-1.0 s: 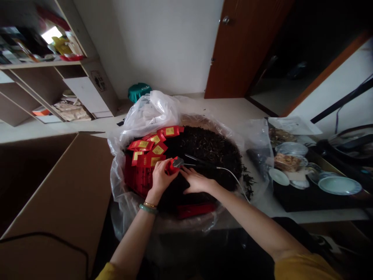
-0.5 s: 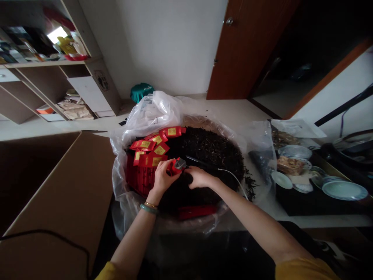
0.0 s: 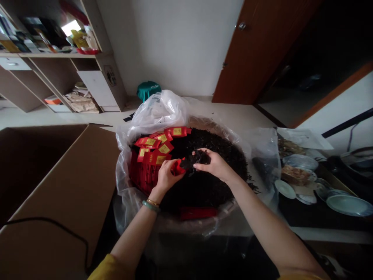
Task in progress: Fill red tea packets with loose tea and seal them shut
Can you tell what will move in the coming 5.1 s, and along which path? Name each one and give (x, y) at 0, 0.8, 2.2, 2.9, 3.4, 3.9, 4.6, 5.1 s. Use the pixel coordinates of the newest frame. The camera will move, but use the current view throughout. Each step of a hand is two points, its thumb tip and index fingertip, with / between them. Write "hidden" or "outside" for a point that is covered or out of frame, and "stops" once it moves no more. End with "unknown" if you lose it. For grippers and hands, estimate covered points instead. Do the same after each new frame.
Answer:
left hand: (182, 172)/(179, 161) (181, 172)/(177, 160) (182, 171)/(172, 152) (182, 171)/(178, 161) (183, 172)/(178, 157) (183, 171)/(178, 158) (180, 170)/(177, 158) (181, 168)/(174, 158)
right hand: (194, 166)/(193, 153) (193, 163)/(184, 153) (184, 161)/(182, 153) (185, 163)/(179, 162) (185, 161)/(187, 166) (189, 161)/(190, 163) (174, 167)/(178, 169) (184, 196)/(175, 187)

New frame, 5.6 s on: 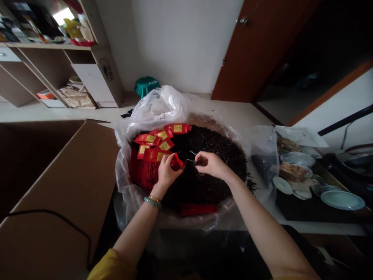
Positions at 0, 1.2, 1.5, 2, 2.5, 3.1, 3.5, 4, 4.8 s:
red tea packet: (177, 163) (179, 162) (181, 162) (187, 171) (186, 172) (184, 172) (182, 174) (182, 178) (185, 173)
left hand: (182, 166)/(176, 154) (183, 166)/(177, 154) (185, 166)/(178, 156) (191, 174)/(189, 165) (190, 173)/(188, 167) (189, 171)/(186, 166) (182, 161)/(182, 164) (184, 164)/(182, 166) (191, 179)/(186, 171)
right hand: (195, 168)/(194, 164) (182, 157)/(181, 159) (188, 157)/(185, 154) (185, 159)/(187, 160) (185, 168)/(185, 169) (187, 167)/(187, 168) (188, 164)/(185, 157) (186, 166)/(186, 167) (187, 170)/(182, 166)

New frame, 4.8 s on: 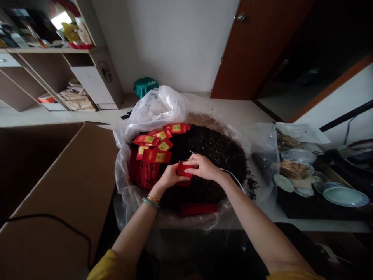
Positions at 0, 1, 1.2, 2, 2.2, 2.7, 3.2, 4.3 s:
red tea packet: (184, 173) (184, 174) (185, 173) (178, 170) (177, 170) (178, 170) (179, 173) (179, 174)
black heat sealer with white cord: (195, 154) (195, 154) (195, 154) (195, 154) (199, 158) (198, 152) (185, 161) (187, 159)
left hand: (190, 179)/(185, 171) (190, 181)/(183, 175) (190, 177)/(186, 170) (187, 170)/(183, 166) (186, 168)/(183, 165) (186, 170)/(183, 166) stops
right hand: (185, 170)/(180, 166) (184, 177)/(185, 177) (187, 170)/(183, 166) (191, 157)/(191, 155) (197, 164)/(195, 154) (197, 159)/(194, 150) (185, 165)/(182, 160) (187, 163)/(184, 158)

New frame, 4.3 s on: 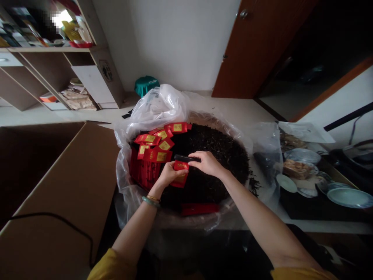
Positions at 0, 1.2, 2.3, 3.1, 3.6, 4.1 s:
red tea packet: (180, 173) (178, 171) (184, 169) (181, 161) (153, 139) (153, 139)
red tea packet: hidden hidden hidden hidden (197, 202) (187, 172)
black heat sealer with white cord: (189, 159) (201, 159) (215, 162) stops
left hand: (189, 170)/(185, 166) (177, 158)/(176, 164) (182, 164)/(180, 155) (183, 162)/(180, 163) (175, 158)/(165, 143) (189, 170)/(189, 172)
right hand: (189, 162)/(186, 158) (193, 159)/(192, 154) (189, 164)/(187, 158) (195, 156)/(196, 154) (185, 195)/(184, 199) (193, 162)/(187, 154)

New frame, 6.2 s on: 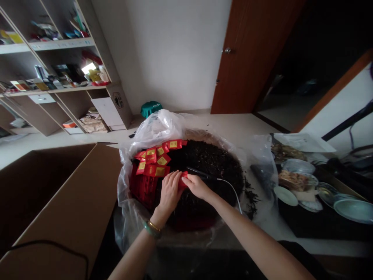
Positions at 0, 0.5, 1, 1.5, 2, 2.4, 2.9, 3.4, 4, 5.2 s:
red tea packet: (183, 181) (182, 187) (184, 184) (175, 181) (173, 181) (171, 180) (173, 179) (172, 179) (175, 181) (173, 177)
left hand: (184, 185)/(183, 173) (184, 187)/(180, 180) (183, 189)/(182, 176) (177, 183)/(176, 173) (176, 181)/(171, 172) (177, 182)/(171, 173) (177, 181)/(171, 172) (177, 182)/(171, 172) (179, 183)/(173, 173) (176, 180)/(173, 173)
right hand: (179, 179)/(183, 186) (178, 180)/(177, 188) (184, 171)/(176, 184) (191, 166)/(185, 178) (186, 202)/(178, 181) (187, 198)/(179, 186) (180, 177)/(180, 167) (177, 177)/(173, 169) (180, 178)/(170, 174) (174, 176)/(172, 173)

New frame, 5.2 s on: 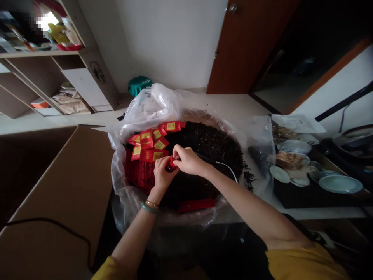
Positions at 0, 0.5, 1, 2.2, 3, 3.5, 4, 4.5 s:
right hand: (174, 161)/(172, 158) (198, 188)/(190, 178) (195, 166)/(190, 162) (189, 161)/(185, 161) (178, 167)/(174, 163) (187, 166)/(182, 161) (184, 164)/(184, 164) (182, 166)/(184, 165)

